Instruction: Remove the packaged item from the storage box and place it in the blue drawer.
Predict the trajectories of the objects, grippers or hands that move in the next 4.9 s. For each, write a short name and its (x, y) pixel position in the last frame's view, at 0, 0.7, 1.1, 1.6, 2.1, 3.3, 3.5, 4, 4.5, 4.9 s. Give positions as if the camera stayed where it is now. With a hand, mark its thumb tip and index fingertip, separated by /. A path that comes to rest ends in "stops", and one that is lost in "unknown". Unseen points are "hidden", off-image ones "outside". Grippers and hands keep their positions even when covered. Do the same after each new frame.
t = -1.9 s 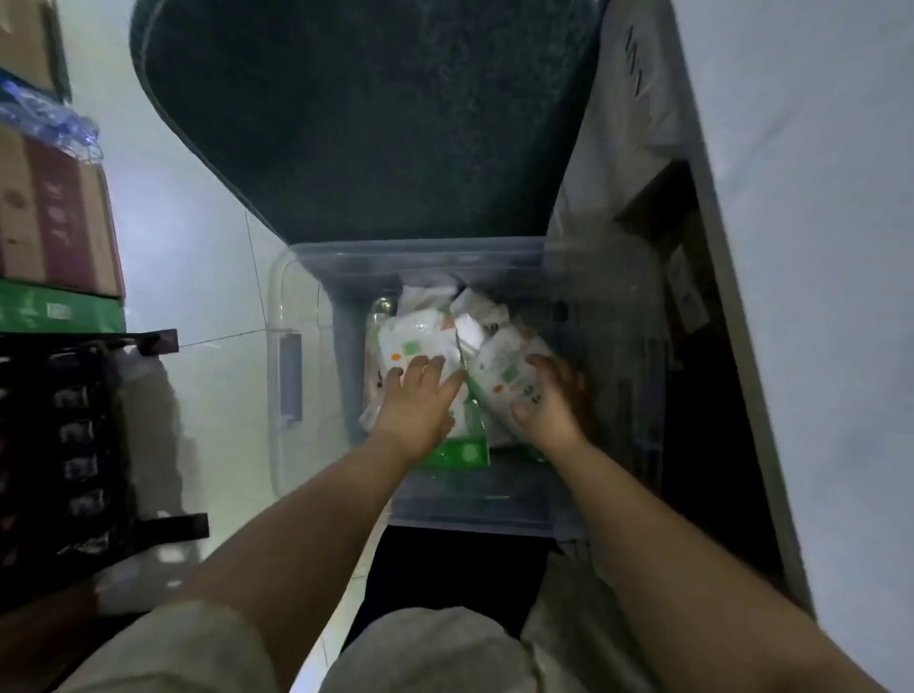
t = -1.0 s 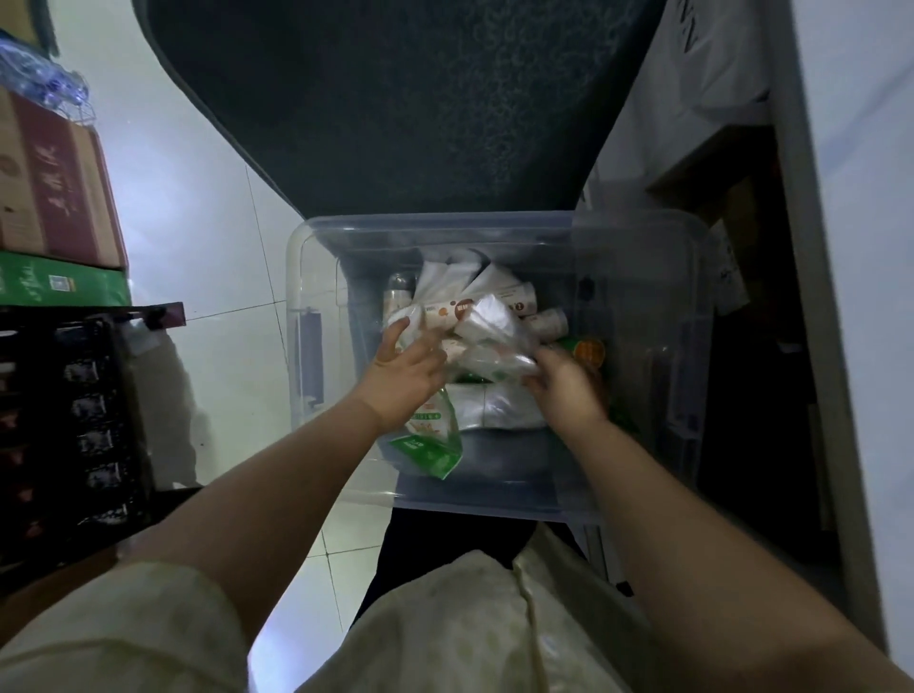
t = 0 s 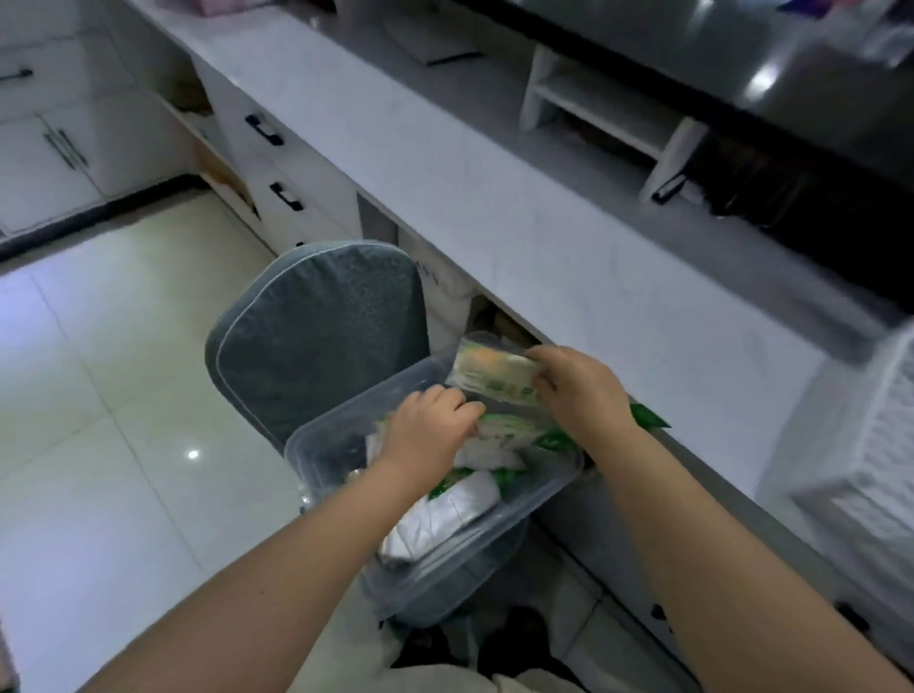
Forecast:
green and white packet: (478, 446) outside outside outside outside outside outside outside outside outside
green and white packet: (526, 380) outside outside outside outside outside outside outside outside outside
left hand: (460, 436)/(471, 419) outside outside outside outside outside outside outside outside outside
right hand: (542, 373)/(525, 353) outside outside outside outside outside outside outside outside outside

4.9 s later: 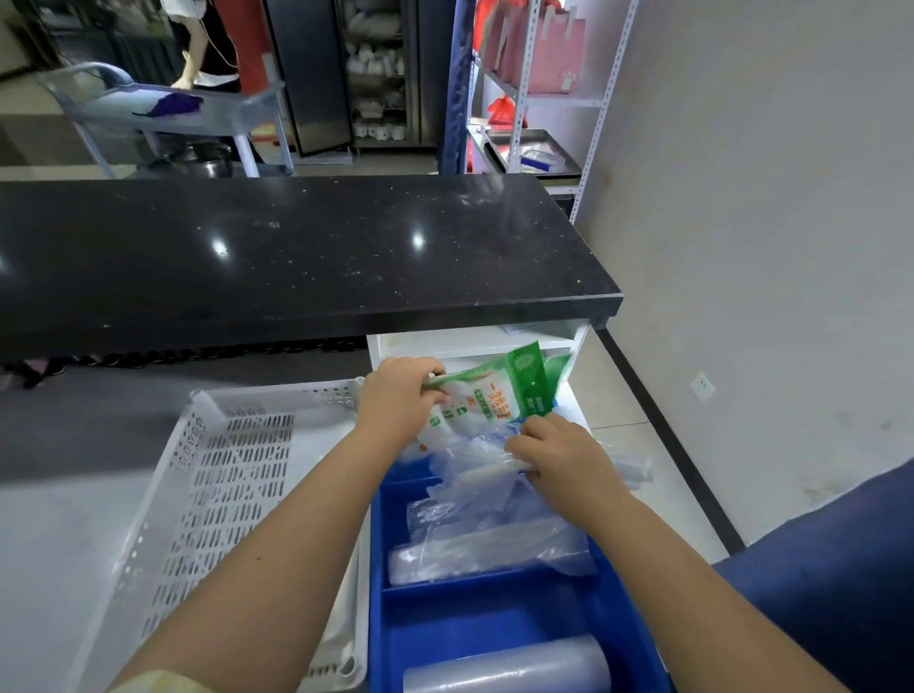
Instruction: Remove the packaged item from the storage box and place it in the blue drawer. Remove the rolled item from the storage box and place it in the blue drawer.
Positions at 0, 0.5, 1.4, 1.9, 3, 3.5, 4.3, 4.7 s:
green and white packet: (500, 372) (482, 374) (474, 375) (474, 375) hidden hidden hidden hidden
crumpled clear plastic bags: (507, 464) (491, 442) (470, 450) (474, 449) (468, 442) stops
left hand: (451, 391)/(443, 387) (447, 379)/(425, 368) (463, 471)/(456, 459) (464, 455)/(457, 470) outside unknown
right hand: (540, 481)/(524, 461) (531, 448)/(512, 436) (500, 460)/(490, 463) (494, 448)/(494, 456) outside outside outside outside

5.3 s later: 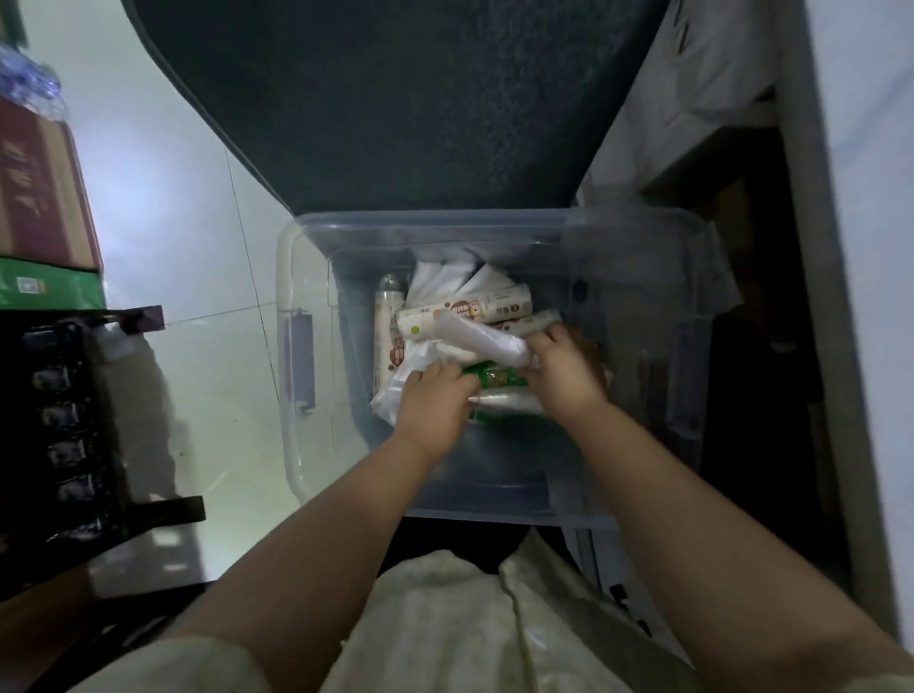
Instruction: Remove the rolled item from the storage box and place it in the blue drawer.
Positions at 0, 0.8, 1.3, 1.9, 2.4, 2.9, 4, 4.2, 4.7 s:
folded white plastic bag bundle: (493, 403) (667, 571) hidden hidden outside outside outside outside outside
rolled white plastic bag bundle: (488, 340) (886, 534) hidden hidden hidden hidden outside outside outside
left hand: (468, 397)/(473, 391) (608, 548)/(640, 558) unknown
right hand: (530, 367)/(528, 345) outside unknown

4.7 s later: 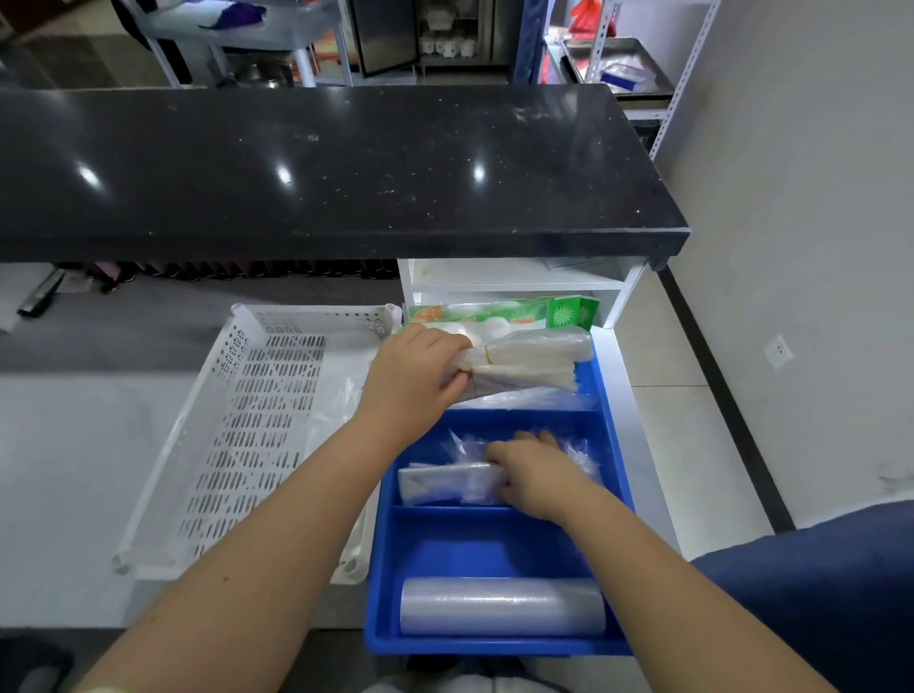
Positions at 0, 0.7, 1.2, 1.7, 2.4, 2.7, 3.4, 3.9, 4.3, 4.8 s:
folded stack of clear plastic bags: (488, 477) (532, 505) (529, 490) (485, 466) (504, 465) (501, 468) (521, 456) stops
folded white plastic bag bundle: (493, 376) (527, 435) (499, 435) (492, 452) (492, 452) (492, 452) hidden hidden hidden hidden
rolled white plastic bag bundle: (511, 347) (548, 412) (515, 423) (498, 426) (498, 426) (498, 426) hidden hidden hidden hidden
left hand: (457, 373)/(462, 350) (506, 433)/(506, 416) (473, 423)/(475, 393) (462, 481)/(466, 464) (478, 478)/(472, 440) (477, 479)/(474, 470) (383, 450)/(376, 427) outside outside outside
right hand: (502, 484)/(489, 469) (550, 514)/(544, 504) (546, 494)/(536, 483) (493, 474)/(484, 456) (536, 469)/(528, 444) (535, 486)/(526, 474) (430, 458)/(413, 436) outside outside outside

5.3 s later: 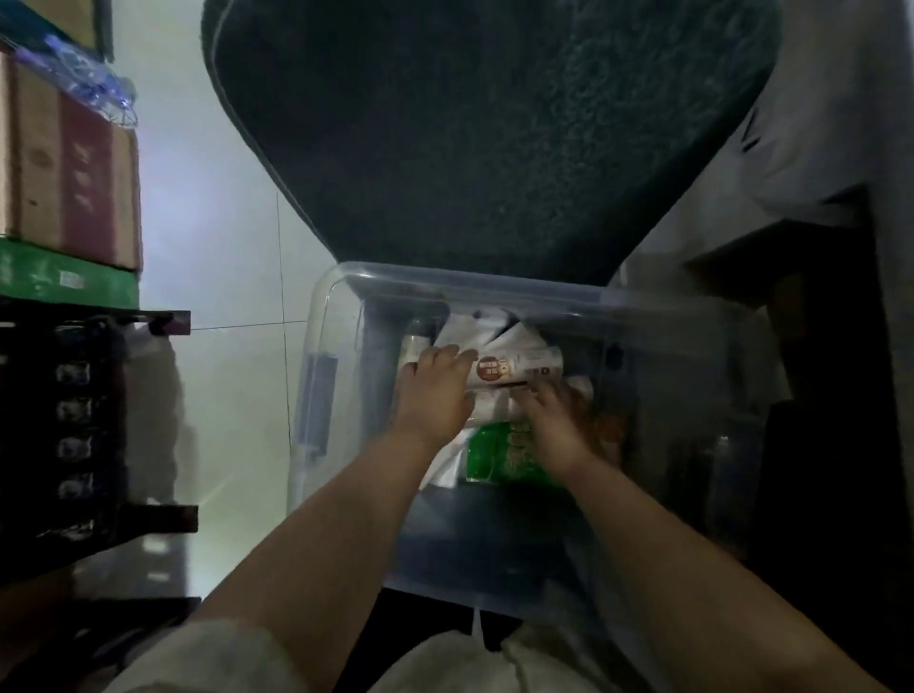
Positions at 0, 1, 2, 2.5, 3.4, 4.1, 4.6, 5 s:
white roll with brown logo: (494, 369) (620, 397) hidden hidden hidden hidden hidden hidden
white wrapped roll with pale label: (514, 400) (615, 539) hidden hidden hidden hidden hidden hidden
left hand: (468, 395)/(471, 348) (552, 405)/(601, 314) unknown
right hand: (528, 431)/(513, 392) (603, 551)/(595, 481) unknown

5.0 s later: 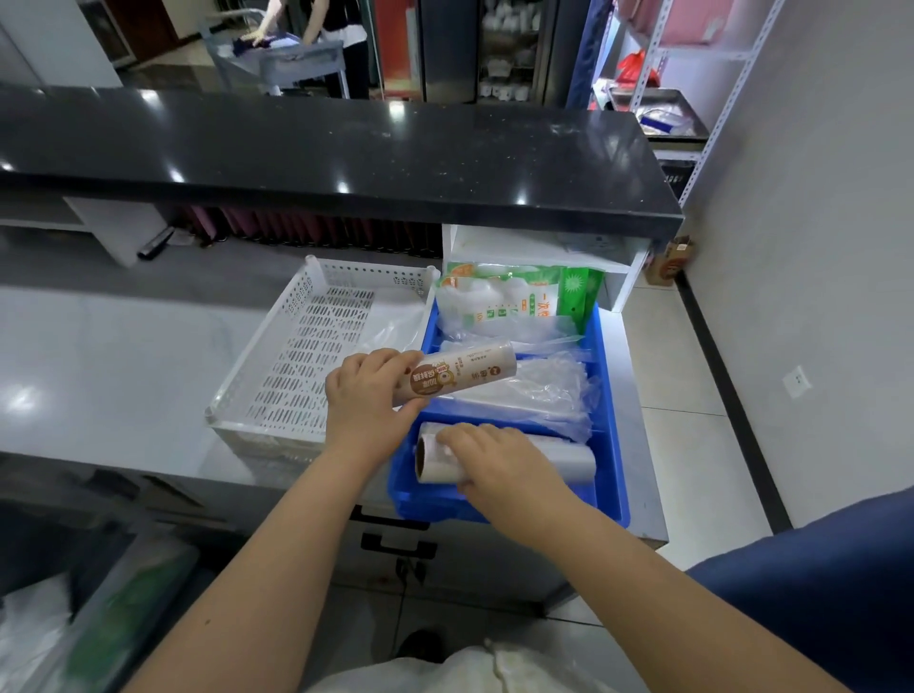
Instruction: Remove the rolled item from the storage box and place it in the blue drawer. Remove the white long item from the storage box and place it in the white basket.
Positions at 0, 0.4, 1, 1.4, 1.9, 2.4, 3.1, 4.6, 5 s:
white roll with brown logo: (433, 377) (462, 421) (484, 492) (422, 471) (422, 471) (422, 471) hidden hidden hidden
clear cling film roll: (506, 459) (582, 386) (579, 418) (523, 428) (494, 455) (492, 451) hidden hidden hidden
left hand: (425, 399)/(416, 354) (459, 436)/(458, 387) (483, 484)/(489, 440) (402, 407)/(400, 374) (428, 405)/(432, 377) (455, 400)/(461, 374) outside outside outside
right hand: (460, 488)/(439, 440) (531, 404)/(513, 353) (524, 429)/(508, 381) (469, 444)/(450, 396) (457, 475)/(437, 421) (494, 419)/(491, 388) (79, 502)/(61, 487) (23, 672)/(31, 651) (41, 673)/(70, 647)

